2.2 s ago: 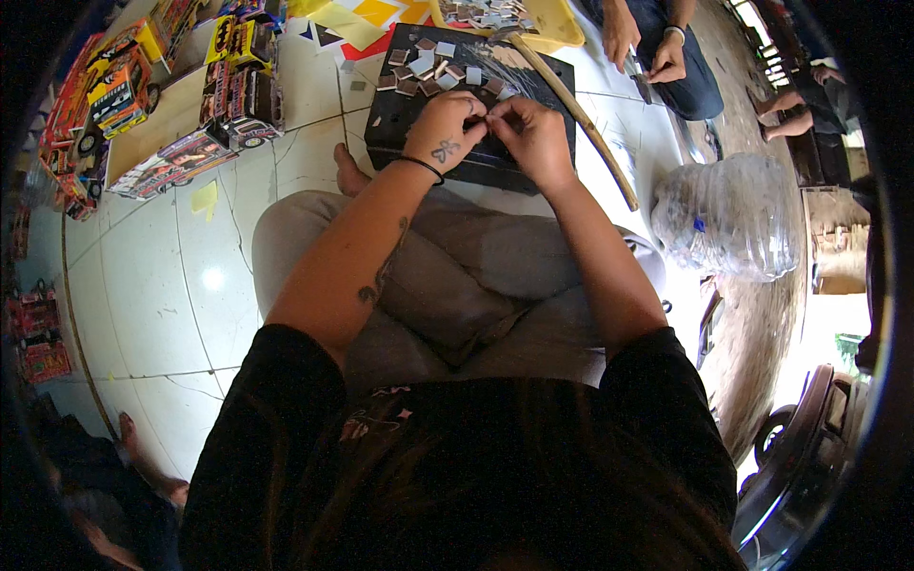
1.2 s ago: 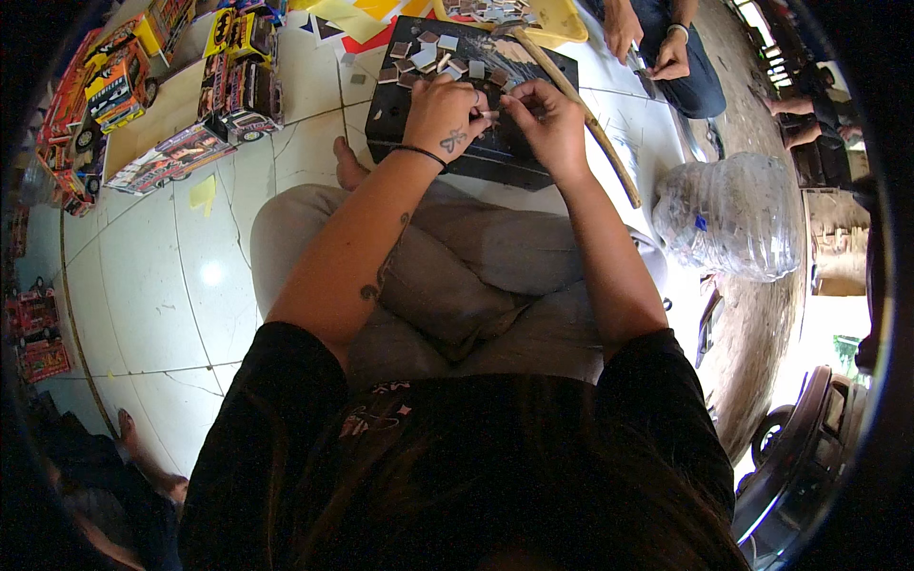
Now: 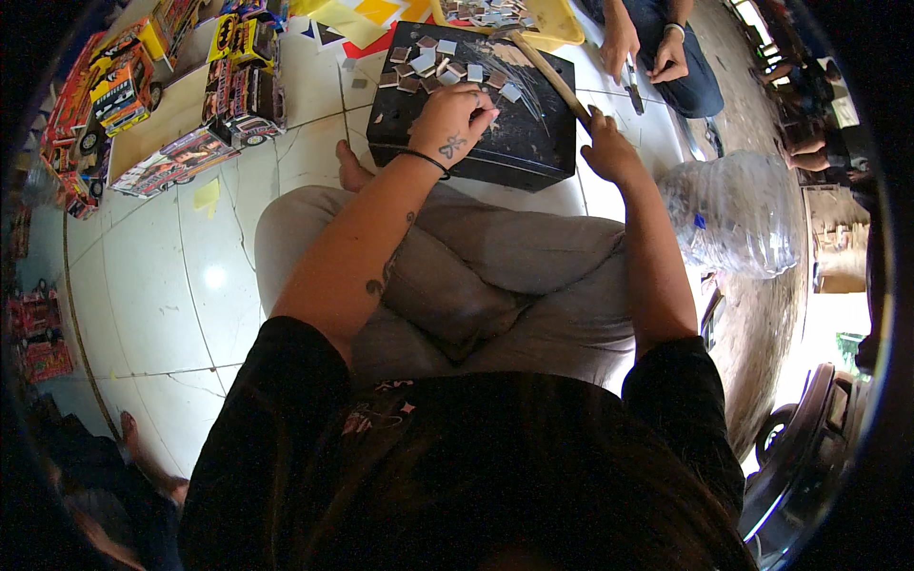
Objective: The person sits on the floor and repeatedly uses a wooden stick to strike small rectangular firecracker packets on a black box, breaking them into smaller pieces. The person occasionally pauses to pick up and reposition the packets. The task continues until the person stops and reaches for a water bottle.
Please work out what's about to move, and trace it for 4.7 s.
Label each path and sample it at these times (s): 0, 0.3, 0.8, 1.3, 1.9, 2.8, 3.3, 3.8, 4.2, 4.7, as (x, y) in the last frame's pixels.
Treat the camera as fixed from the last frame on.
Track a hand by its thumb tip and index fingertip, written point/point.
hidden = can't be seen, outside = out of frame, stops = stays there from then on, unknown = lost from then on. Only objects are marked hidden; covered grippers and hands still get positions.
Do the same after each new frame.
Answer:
wooden-handled hammer: (577, 108) (591, 106) (575, 152) (596, 125) (552, 82) (552, 82) (552, 82) (574, 120) (583, 149) (573, 167)
small square mirror tile: hidden hidden hidden hidden hidden (518, 120) (501, 117) (489, 116) stops
left hand: (495, 113)/(489, 111) (496, 112)/(488, 111) (494, 112)/(485, 110) (494, 109)/(488, 106) (494, 129)/(487, 123) (515, 121)/(515, 121) (503, 122)/(505, 112) (498, 118)/(490, 117) stops
right hand: (578, 135)/(586, 97) (615, 173)/(612, 147) (606, 261)/(613, 214) (620, 211)/(626, 177) (535, 126)/(540, 107) (543, 101)/(529, 107) (531, 97)/(533, 102) (592, 151)/(595, 118) (617, 231)/(621, 184) (605, 253)/(608, 202)

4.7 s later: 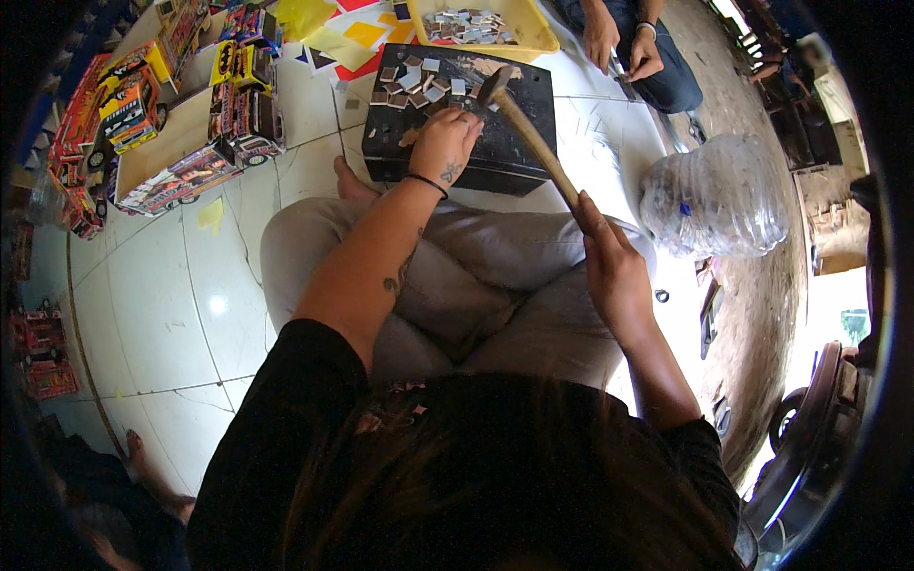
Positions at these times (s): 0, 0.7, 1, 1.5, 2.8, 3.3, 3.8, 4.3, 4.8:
wooden-handled hammer: (548, 160) (555, 153) (575, 121) (541, 123) (563, 105) (535, 82) stops
small square mirror tile: (474, 123) (476, 126) (476, 124) (447, 123) (443, 134) hidden hidden hidden hidden
small square mirror tile: hidden hidden hidden hidden hidden hidden (463, 90) (480, 127) (479, 123)
left hand: (480, 125)/(473, 126) (481, 127)/(474, 127) (481, 128)/(475, 127) (439, 139)/(438, 131) (442, 134)/(438, 124) (470, 40)/(463, 29) (461, 96)/(457, 91) (478, 132)/(478, 126) (480, 131)/(476, 124)
right hand: (590, 241)/(587, 191) (591, 239)/(590, 190) (602, 197)/(604, 156) (581, 192)/(575, 154) (582, 155)/(584, 129) (521, 124)/(529, 109) (520, 110)/(520, 106) (509, 106)/(508, 103) (493, 112)/(499, 113)

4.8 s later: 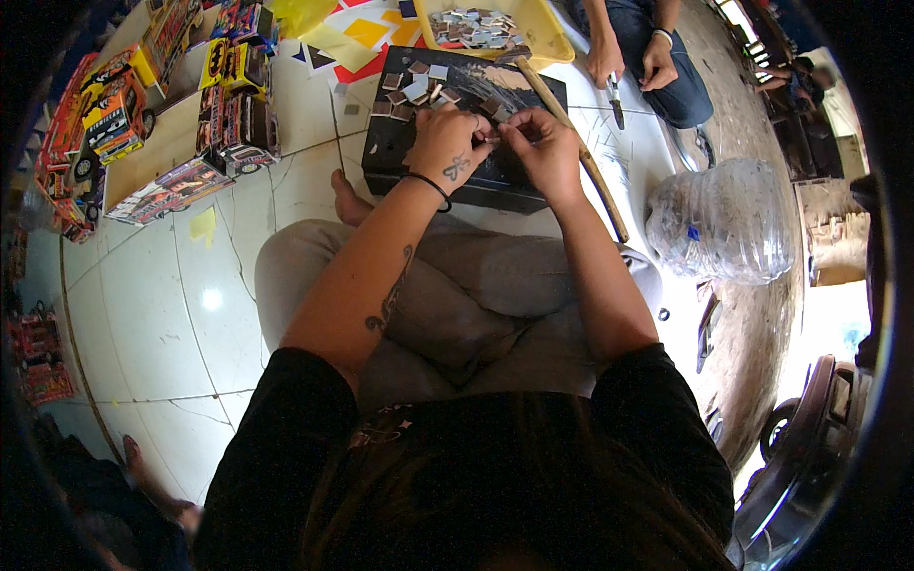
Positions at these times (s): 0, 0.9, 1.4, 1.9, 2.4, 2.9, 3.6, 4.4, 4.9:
wooden-handled hammer: (576, 138) (572, 133) (581, 169) (577, 187) (584, 140) (542, 107) stops
left hand: (489, 147)/(485, 139) (498, 138)/(493, 134) (500, 135)/(493, 135) (499, 137)/(492, 135) (498, 134)/(495, 132) (494, 135)/(485, 129) (508, 132)/(505, 125) (513, 147)/(514, 145) (493, 143)/(493, 133)
right hand: (505, 128)/(511, 129) (560, 151)/(567, 118) (620, 248)/(616, 221) (618, 277)/(620, 239) (610, 186)/(613, 165) (517, 127)/(524, 117) (530, 114)/(522, 118) (534, 123)/(524, 127) (512, 126)/(518, 119)

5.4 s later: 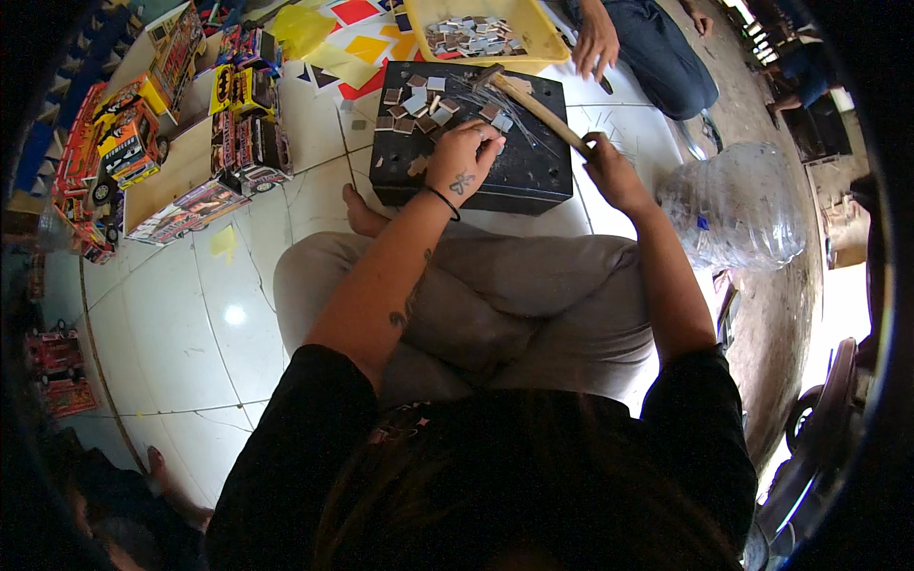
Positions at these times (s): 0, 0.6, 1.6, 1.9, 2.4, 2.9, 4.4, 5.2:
wooden-handled hammer: (566, 133) (569, 185) (588, 172) (599, 176) (568, 209) (547, 194) (552, 194) (549, 185)
left hand: (502, 140)/(496, 140) (504, 141)/(497, 140) (502, 144)/(496, 142) (499, 145)/(491, 144) (481, 168)/(479, 158) (468, 158)/(474, 149) (467, 155)/(461, 143) (467, 159)/(456, 147)
right hand: (585, 162)/(589, 134) (617, 270)/(614, 221) (619, 267)/(617, 222) (620, 267)/(623, 222) (602, 283)/(603, 239) (585, 265)/(578, 220) (585, 262)/(582, 220) (586, 253)/(575, 207)

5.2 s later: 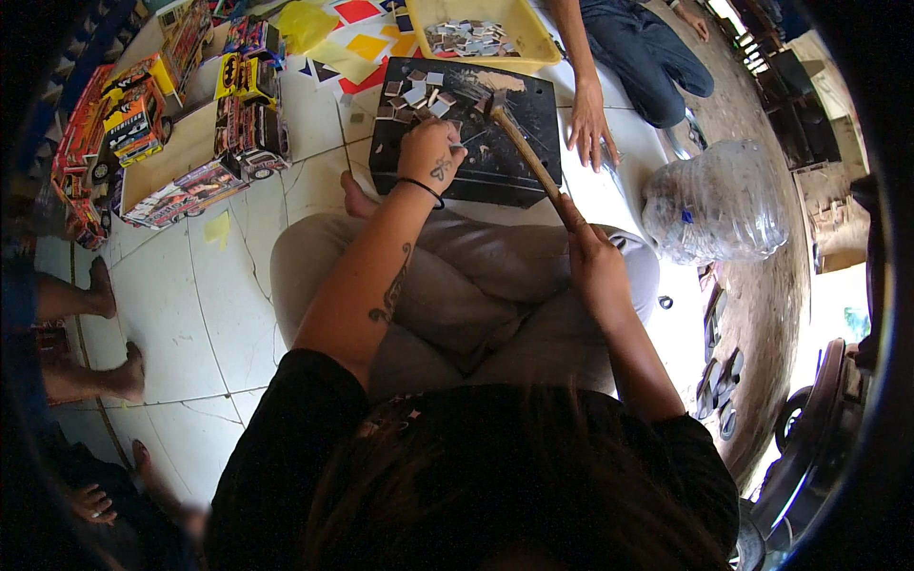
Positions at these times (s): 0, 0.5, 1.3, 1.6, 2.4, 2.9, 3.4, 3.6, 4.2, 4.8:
wooden-handled hammer: (540, 170) (551, 166) (546, 161) (537, 166) (564, 120) (533, 102) stops
small square mirror tile: hidden hidden hidden hidden hidden hidden (469, 107) (485, 139) stops
left hand: (461, 151)/(451, 140) (460, 151)/(454, 138) (483, 123)/(474, 125) (480, 121)/(472, 126) (470, 117)/(463, 126) (462, 50)/(440, 52) (472, 114)/(463, 104) (488, 143)/(486, 137) stops
right hand: (575, 239)/(564, 194) (582, 234)/(578, 192) (584, 241)/(583, 196) (582, 244)/(579, 197) (587, 161)/(590, 141) (529, 141)/(536, 133) (529, 113)/(532, 116) (528, 112)/(523, 108) (498, 128)/(504, 127) (494, 132)/(497, 128)

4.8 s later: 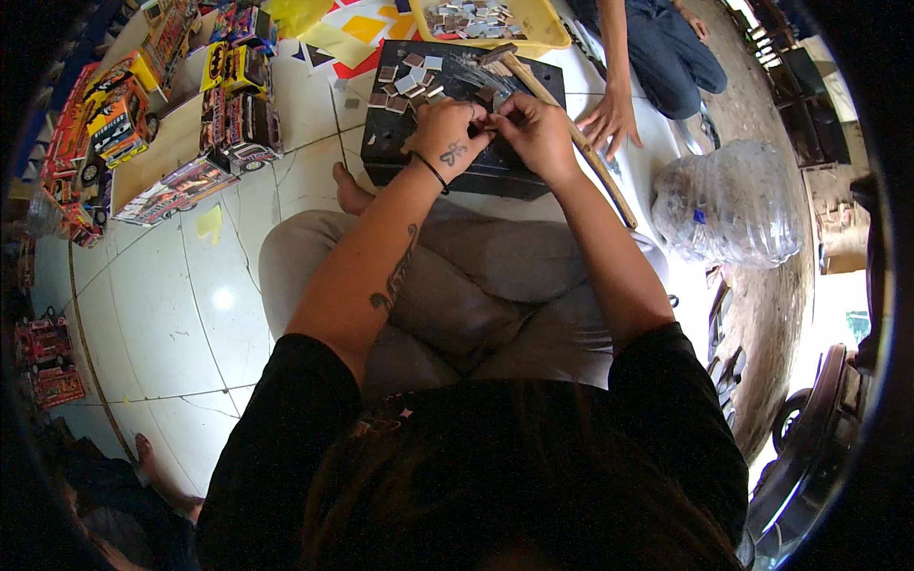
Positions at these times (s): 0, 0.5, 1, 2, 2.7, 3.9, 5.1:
wooden-handled hammer: (577, 134) (568, 123) (587, 155) (561, 120) (552, 108) (570, 108) (579, 161)
left hand: (490, 133)/(486, 126) (495, 121)/(491, 120) (495, 124)/(490, 122) (480, 130)/(476, 130) (502, 141)/(503, 161) (482, 129)/(481, 125) (488, 131)/(480, 133)
right hand: (498, 121)/(501, 116) (580, 139)/(587, 110) (615, 245)/(616, 211) (570, 141)/(575, 120) (524, 120)/(513, 124) (592, 145)/(593, 117) (601, 270)/(608, 221)

